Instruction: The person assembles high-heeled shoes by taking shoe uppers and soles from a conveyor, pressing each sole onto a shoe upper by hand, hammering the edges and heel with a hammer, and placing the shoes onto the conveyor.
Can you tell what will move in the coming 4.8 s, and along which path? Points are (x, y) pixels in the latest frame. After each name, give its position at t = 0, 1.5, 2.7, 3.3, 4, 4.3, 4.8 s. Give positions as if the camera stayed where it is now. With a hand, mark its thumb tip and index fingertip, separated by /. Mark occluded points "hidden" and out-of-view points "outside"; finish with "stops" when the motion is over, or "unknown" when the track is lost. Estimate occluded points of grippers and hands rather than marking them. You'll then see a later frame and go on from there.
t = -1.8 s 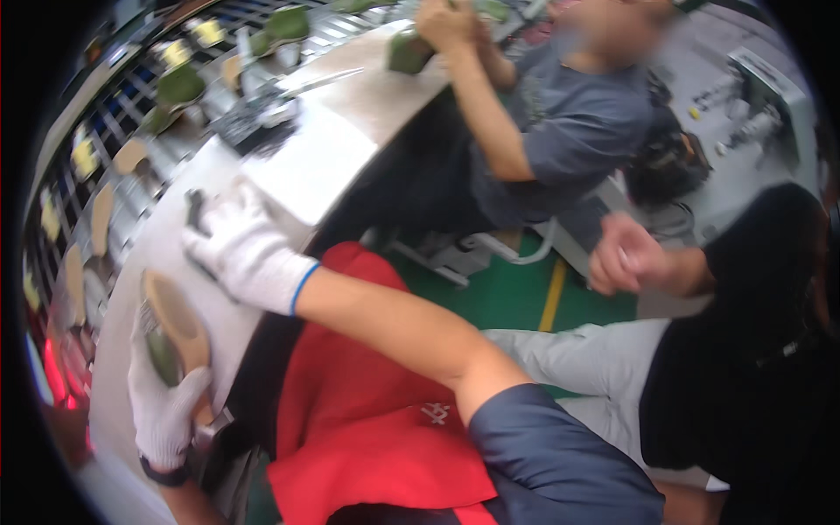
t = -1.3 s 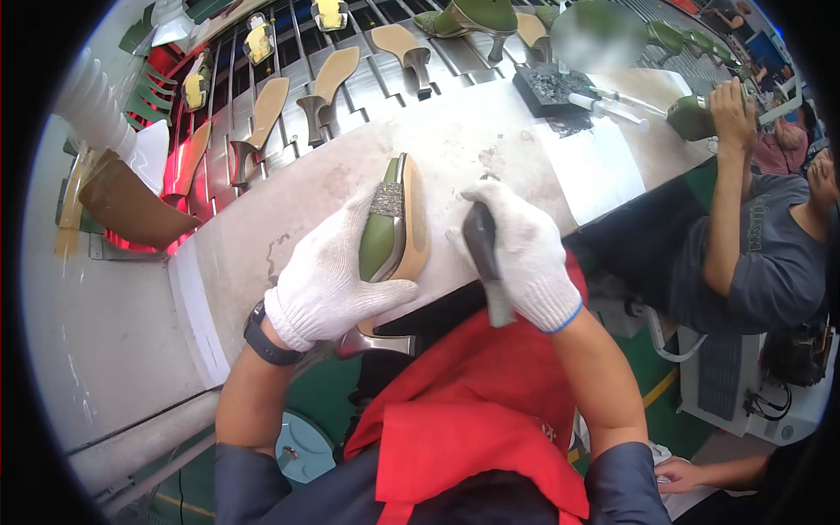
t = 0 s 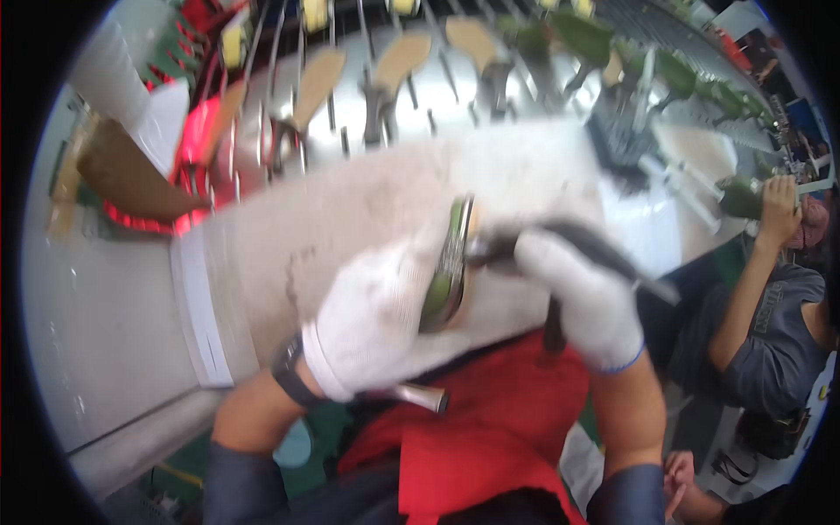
high-heeled shoe on green last: (444, 282) (442, 286) (426, 294) (430, 279) (412, 353) (463, 410) (351, 363)
cobbler's hammer: (571, 247) (507, 386) (440, 425) (559, 273) (629, 366) outside (524, 511)
left hand: (450, 321)/(452, 192) (449, 321)/(441, 199) (400, 295)/(409, 235) (450, 308)/(426, 222) (457, 372)/(469, 275) (500, 400)/(531, 353) (423, 404)/(411, 387)
right hand: (524, 239)/(502, 223) (464, 354)/(473, 318) (401, 399)/(395, 373) (504, 257)/(486, 230) (603, 347)/(575, 288) outside/(556, 493) (477, 500)/(469, 473)

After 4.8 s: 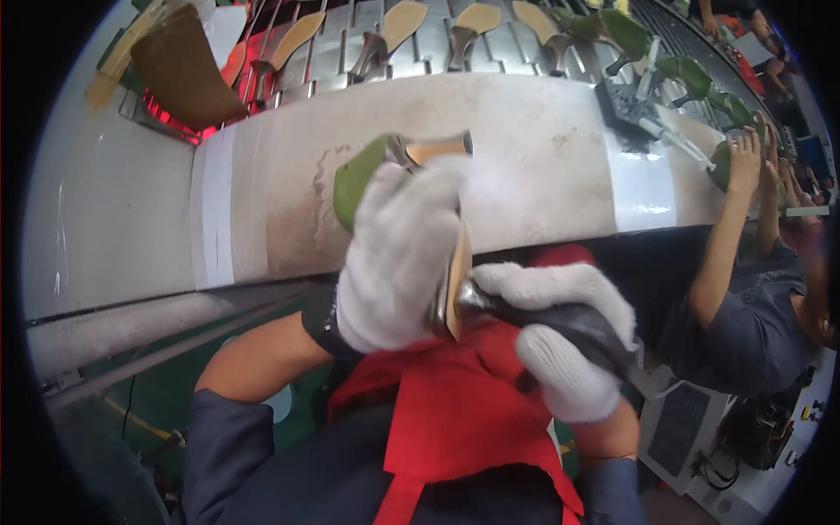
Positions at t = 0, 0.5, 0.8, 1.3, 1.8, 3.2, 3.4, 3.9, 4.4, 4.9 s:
high-heeled shoe on green last: (413, 190) (398, 190) (392, 180) (390, 183) (396, 181) (399, 201) (398, 199) (393, 176) (328, 130) (382, 5)
cobbler's hammer: (571, 322) (542, 266) (531, 228) (533, 302) (570, 289) (490, 117) (472, 85) (538, 228) (541, 145) (541, 145)
left hand: (460, 258)/(471, 195) (445, 256)/(427, 207) (445, 256)/(431, 211) (431, 252)/(436, 218) (429, 246)/(430, 212) (441, 260)/(445, 238) (447, 258)/(442, 235) (431, 241)/(434, 214) (215, 137)/(256, 97) (271, 85)/(343, 63)
right hand: (519, 328)/(515, 282) (517, 263)/(504, 235) (509, 229)/(490, 184) (471, 315)/(477, 272) (524, 305)/(528, 253) (457, 140)/(428, 125) (418, 115)/(420, 135) (520, 223)/(508, 188) (519, 131)/(466, 128) (379, 6)/outside

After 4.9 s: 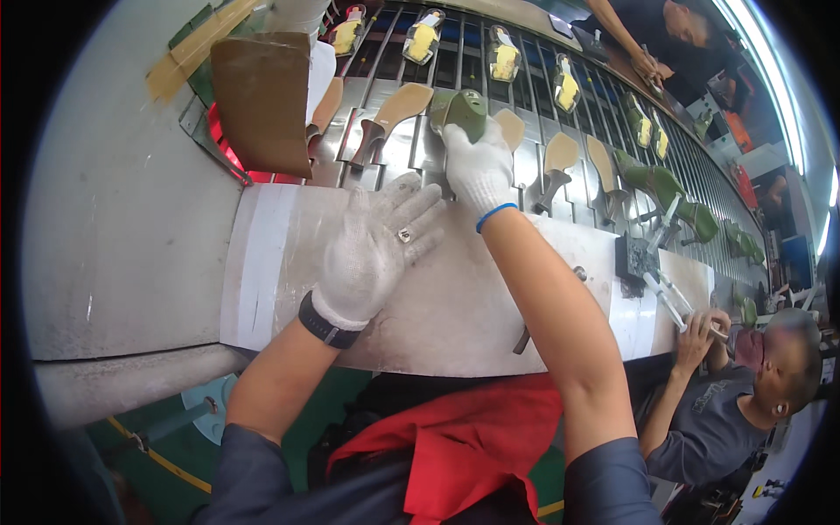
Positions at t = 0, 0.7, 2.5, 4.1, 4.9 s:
high-heeled shoe on green last: (459, 115) (473, 128) stops
shoe upper on green last: hidden hidden hidden (386, 332) (364, 304)
tan sole with metallic heel: hidden hidden (639, 198) (460, 316) (455, 254)
left hand: (347, 176)/(414, 171) (481, 293)/(518, 239) (482, 312)/(486, 262) (418, 339)/(395, 272) (405, 370)/(417, 360)
right hand: (459, 120)/(483, 115) (503, 315)/(507, 306) (632, 212)/(637, 218) (462, 297)/(428, 303) (475, 253)/(449, 258)

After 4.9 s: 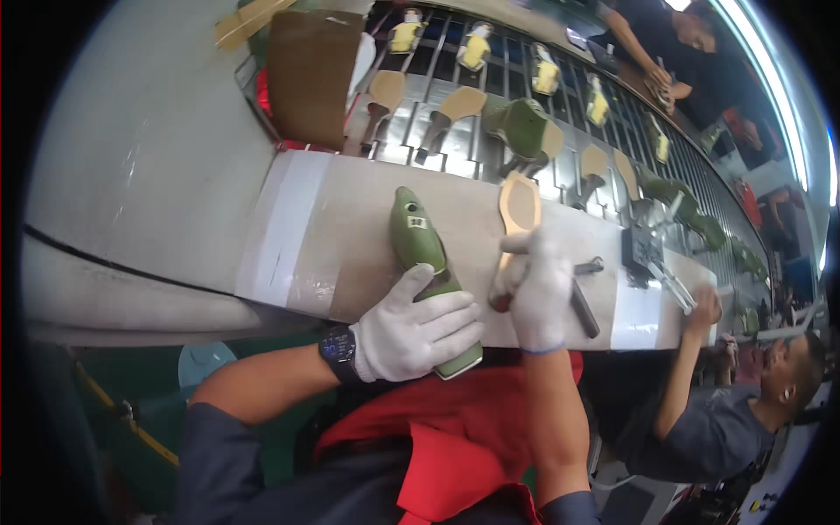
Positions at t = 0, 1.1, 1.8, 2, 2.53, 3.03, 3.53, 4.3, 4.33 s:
shoe upper on green last: (428, 269) (431, 262) (527, 267) (515, 287) (521, 295) (522, 300) (536, 313) (513, 280) (517, 282)
tan sole with metallic heel: (517, 230) (512, 355) (512, 345) (512, 352) (517, 358) (519, 361) (517, 374) (562, 305) (566, 306)
left hand: (459, 335)/(473, 324) (457, 336)/(475, 325) (528, 276)/(539, 225) (540, 364)/(553, 260) (532, 400)/(565, 279) (532, 407)/(566, 283) (525, 320)/(562, 291) (528, 164)/(577, 191) (541, 170)/(583, 193)
right hand: (536, 230)/(509, 234) (523, 365)/(499, 353) (516, 374)/(476, 354) (514, 377)/(476, 369) (514, 384)/(477, 376) (514, 387)/(477, 376) (515, 390)/(477, 381) (584, 299)/(536, 294) (588, 301)/(540, 295)

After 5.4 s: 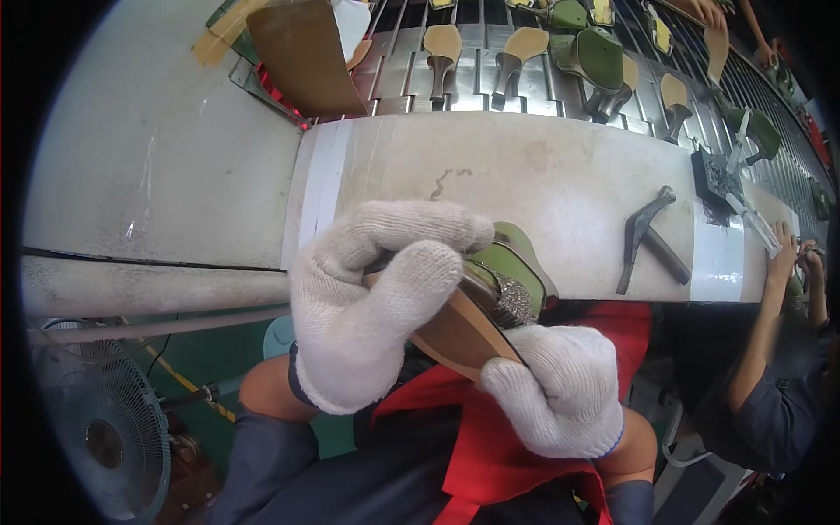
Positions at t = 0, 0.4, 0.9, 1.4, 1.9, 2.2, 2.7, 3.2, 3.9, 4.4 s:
shoe upper on green last: (509, 273) (519, 216) (533, 213) (530, 211) (526, 213) (531, 212) (532, 214) (529, 213) (540, 205) (527, 217)
tan sole with metallic heel: (466, 339) (485, 285) (507, 290) (495, 282) (487, 286) (488, 288) (485, 288) (485, 288) (536, 305) (507, 282)
left hand: (427, 244)/(454, 223) (429, 259)/(445, 233) (473, 262)/(482, 235) (462, 252)/(472, 242) (469, 241)/(490, 229) (478, 250)/(500, 235) (487, 261)/(509, 251) (476, 246)/(492, 232) (499, 244)/(501, 217) (449, 272)/(454, 245)
right hand: (476, 368)/(489, 347) (512, 296)/(528, 290) (534, 301)/(536, 281) (534, 294)/(526, 270) (525, 290)/(528, 273) (530, 278)/(533, 263) (508, 282)/(511, 280) (514, 277)/(520, 277) (518, 309)/(523, 268) (554, 276)/(552, 257)

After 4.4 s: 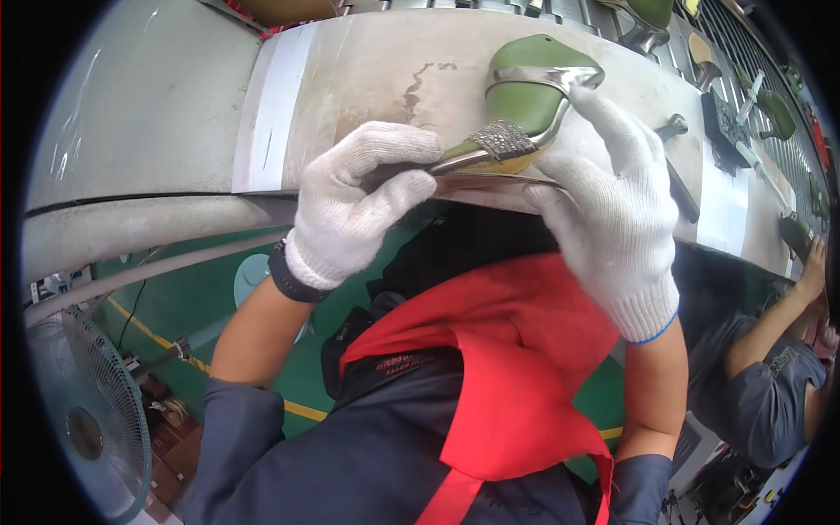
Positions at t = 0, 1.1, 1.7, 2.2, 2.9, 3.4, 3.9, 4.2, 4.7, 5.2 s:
shoe upper on green last: (525, 112) (526, 135) (488, 118) (484, 130) (479, 143) (515, 145) (529, 153) (527, 157) (536, 163) (541, 177)
tan sole with metallic heel: (499, 189) (569, 193) (518, 142) (496, 137) (496, 159) (551, 142) (565, 144) (569, 145) (576, 143) (581, 161)
left hand: (425, 176)/(432, 143) (612, 93)/(588, 56) (494, 18)/(548, 69) unknown
right hand: (556, 187)/(556, 160) (664, 210)/(670, 186) (545, 180)/(531, 117) (535, 185)/(513, 93) (565, 75)/(556, 85) (582, 112)/(575, 84) (558, 62)/(576, 54) (561, 133)/(579, 110) (555, 134)/(571, 105) (569, 131)/(573, 104)

